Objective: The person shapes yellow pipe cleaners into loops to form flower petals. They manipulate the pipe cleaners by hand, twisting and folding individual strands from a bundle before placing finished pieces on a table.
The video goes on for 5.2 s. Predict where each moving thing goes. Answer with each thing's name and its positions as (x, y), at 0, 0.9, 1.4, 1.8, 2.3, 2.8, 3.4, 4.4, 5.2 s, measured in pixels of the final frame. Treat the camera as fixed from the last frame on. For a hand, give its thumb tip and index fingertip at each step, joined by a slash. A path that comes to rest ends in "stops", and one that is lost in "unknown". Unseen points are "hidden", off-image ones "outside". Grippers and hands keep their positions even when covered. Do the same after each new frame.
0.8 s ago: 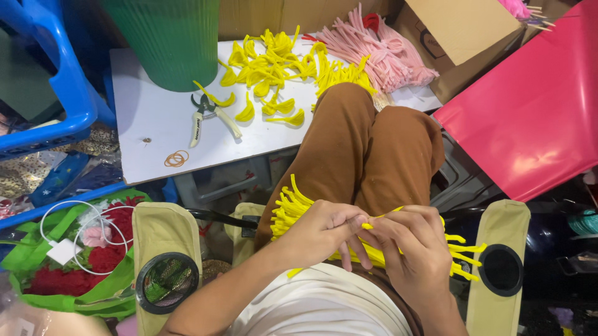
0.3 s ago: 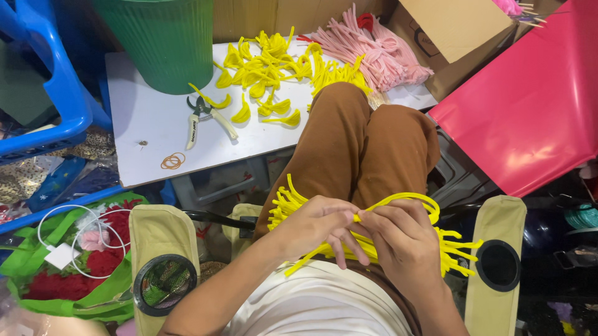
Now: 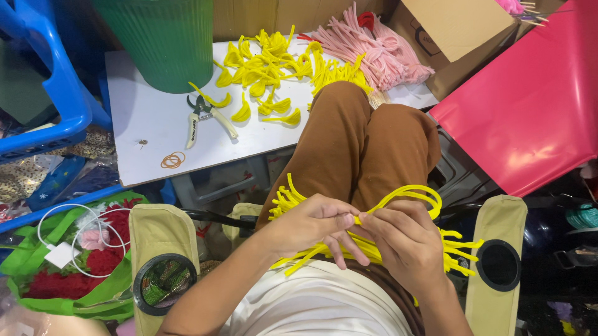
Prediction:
folded yellow pipe cleaner strands: (400, 194) (402, 189) (345, 219) (347, 215) (355, 218) (369, 179) (388, 211) (368, 249) (369, 250)
left hand: (358, 220)/(374, 229) (342, 224)/(347, 239) (327, 213)/(309, 221) (304, 191)/(286, 206) (304, 200)/(276, 212) (300, 178)/(288, 203) (320, 197)/(302, 217) (342, 231)/(342, 237) (362, 236)/(354, 256)
right hand: (367, 225)/(363, 219) (356, 225)/(358, 220) (353, 229)/(363, 244) (382, 236)/(395, 251) (402, 240)/(413, 251) (383, 261)/(378, 262) (445, 233)/(478, 213) (396, 281)/(383, 274) (372, 253)/(371, 254)

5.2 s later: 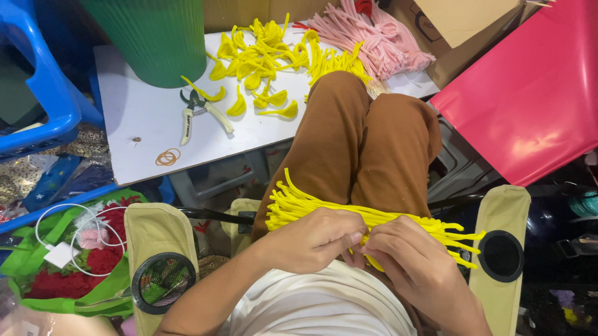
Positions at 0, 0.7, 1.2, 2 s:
folded yellow pipe cleaner strands: (367, 246) (376, 253) (358, 223) (462, 226)
left hand: (359, 234)/(351, 253) (367, 239)/(348, 256) (358, 215)/(336, 229) (400, 264)/(407, 214)
right hand: (370, 250)/(369, 250) (363, 250)/(374, 238) (357, 229)/(355, 236) (502, 201)/(480, 216)

